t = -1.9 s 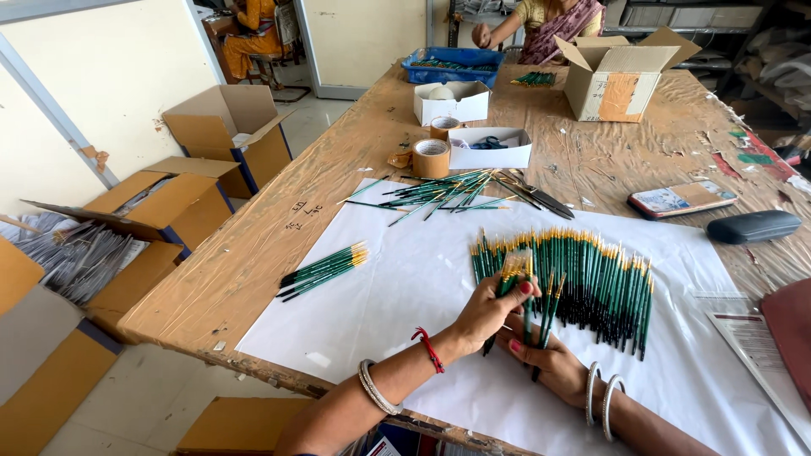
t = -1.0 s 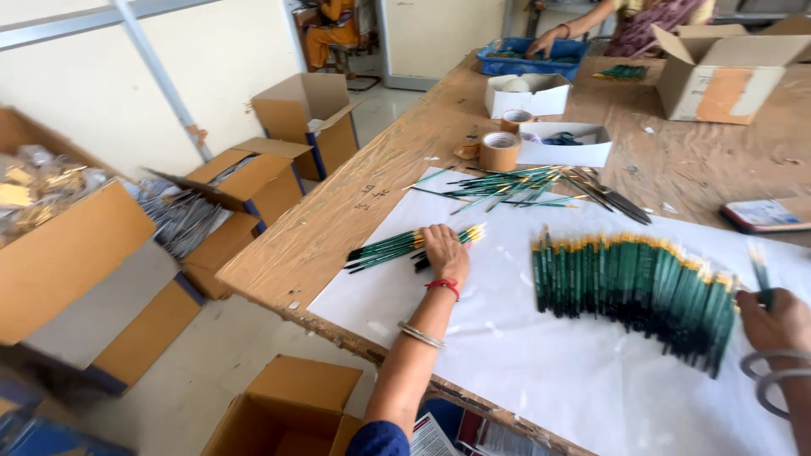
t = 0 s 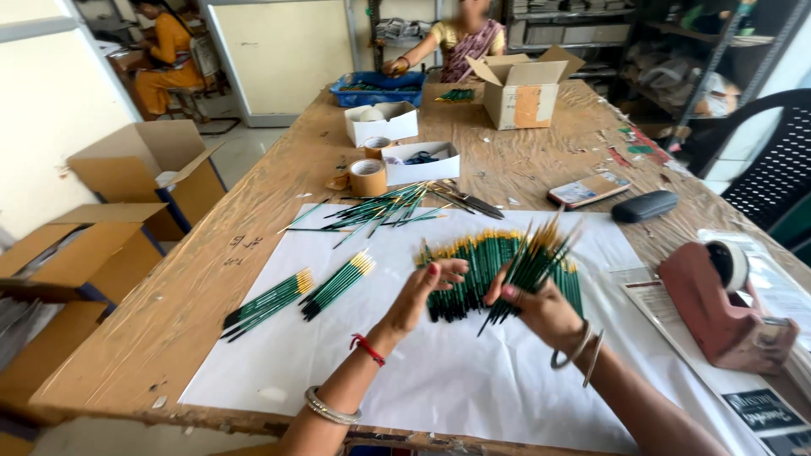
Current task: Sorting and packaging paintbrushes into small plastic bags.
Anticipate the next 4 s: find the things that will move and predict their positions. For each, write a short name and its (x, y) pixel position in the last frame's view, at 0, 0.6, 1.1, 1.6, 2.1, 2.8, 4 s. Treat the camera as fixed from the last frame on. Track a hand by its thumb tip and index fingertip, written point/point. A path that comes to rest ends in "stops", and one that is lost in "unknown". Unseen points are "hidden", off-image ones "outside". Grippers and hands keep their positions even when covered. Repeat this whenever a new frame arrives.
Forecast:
large handful of green paintbrushes: (527, 275) (475, 300) (473, 307) (472, 305) stops
left hand: (435, 269)/(461, 268) (481, 318)/(484, 310) (490, 331)/(490, 320) (488, 329)/(488, 320) stops
right hand: (507, 288)/(498, 286) (467, 336)/(463, 336) (465, 344)/(461, 334) (465, 343)/(461, 333) (465, 344)/(460, 341) (464, 345)/(460, 343) (460, 346)/(457, 329)

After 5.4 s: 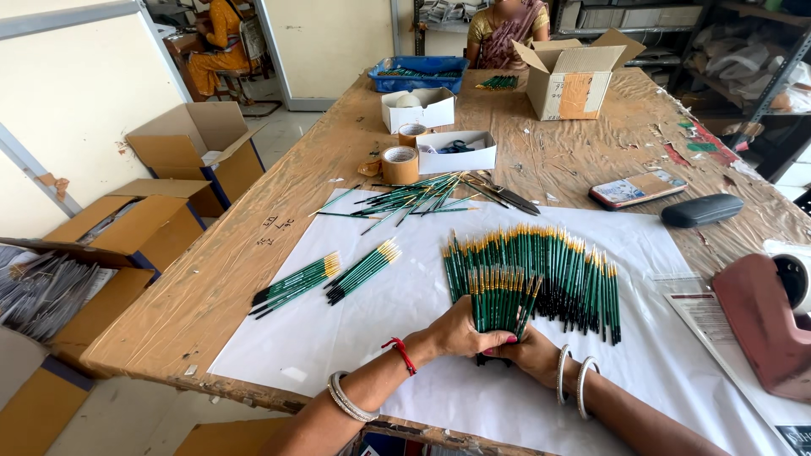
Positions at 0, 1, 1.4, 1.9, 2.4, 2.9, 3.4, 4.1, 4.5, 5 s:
large handful of green paintbrushes: (499, 309) (505, 300) (504, 299) (505, 301) (523, 294) (513, 297) (508, 300) (513, 304) stops
left hand: (511, 337)/(516, 323) (489, 279)/(484, 281) (487, 280)/(483, 281) (481, 275)/(479, 274) (441, 296)/(448, 296) (472, 226)/(485, 235) (496, 280)/(492, 276) (480, 268)/(484, 269) (493, 276)/(493, 282) (504, 286)/(500, 285)
right hand: (487, 351)/(482, 342) (490, 331)/(480, 318) (489, 332)/(480, 320) (487, 334)/(479, 324) (499, 318)/(490, 311) (492, 326)/(483, 320) (489, 329)/(480, 319) stops

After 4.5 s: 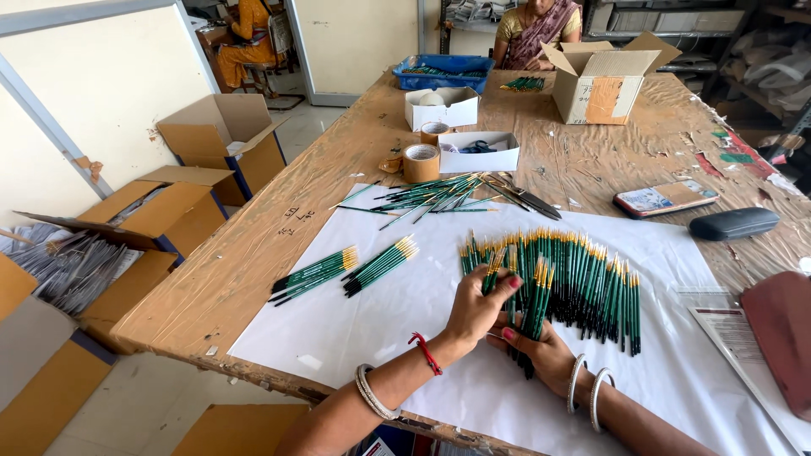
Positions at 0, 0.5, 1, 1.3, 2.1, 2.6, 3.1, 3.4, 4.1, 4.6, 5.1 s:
large handful of green paintbrushes: (533, 312) (536, 313) (535, 314) (537, 316) (570, 261) (653, 288) (649, 278) (718, 314) (576, 373) (556, 363) (557, 370)
small bundle of green paintbrushes: (492, 281) (491, 285) (492, 295) (495, 293) (351, 320) (304, 320) (302, 321) (295, 325) (286, 324) stops
left hand: (516, 279)/(514, 285) (526, 290)/(522, 289) (503, 268)/(512, 268) (530, 295)/(526, 295) (380, 333)/(354, 321) (326, 336)/(301, 306) (321, 326)/(303, 300) (328, 308)/(319, 286) (586, 432)/(588, 407) (581, 416)/(589, 407) (581, 425)/(583, 406)
right hand: (507, 332)/(491, 317) (512, 332)/(494, 319) (513, 332)/(494, 318) (514, 333)/(495, 318) (558, 265)/(549, 271) (627, 287)/(655, 303) (639, 279)/(648, 285) (667, 321)/(653, 305) (542, 410)/(536, 395) (535, 412)/(535, 379) (531, 412)/(530, 397)

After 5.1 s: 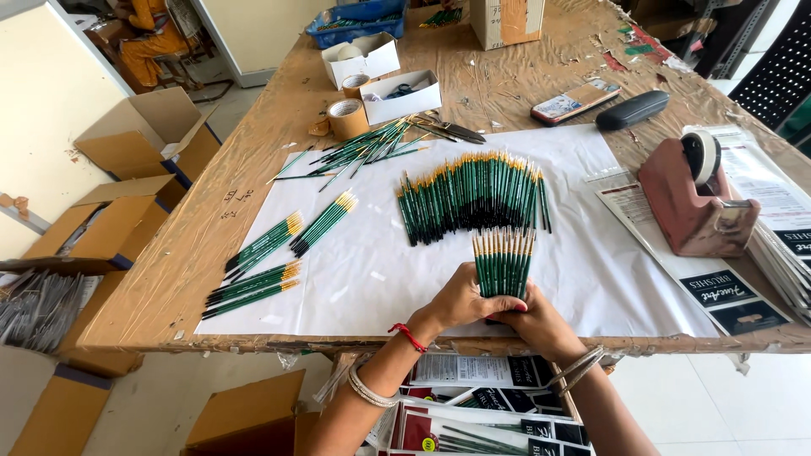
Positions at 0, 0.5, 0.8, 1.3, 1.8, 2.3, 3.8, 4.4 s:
large handful of green paintbrushes: (502, 270) (506, 266) (514, 267) (518, 270) (521, 269) (543, 281) (545, 271) (560, 278)
small bundle of green paintbrushes: hidden hidden (459, 243) (469, 251) (474, 258) (444, 233) (511, 257) (444, 265)
left hand: (522, 306)/(524, 292) (489, 255)/(485, 248) (468, 240)/(477, 239) (479, 243)/(486, 241) (487, 245)/(491, 240) (490, 244)/(489, 241) (546, 272)/(542, 262) (446, 276)/(436, 286)
right hand: (489, 312)/(487, 301) (488, 303)/(477, 297) (491, 302)/(477, 288) (491, 307)/(478, 288) (490, 307)/(479, 292) (507, 305)/(493, 288) (518, 316)/(507, 298) (521, 316)/(492, 278)

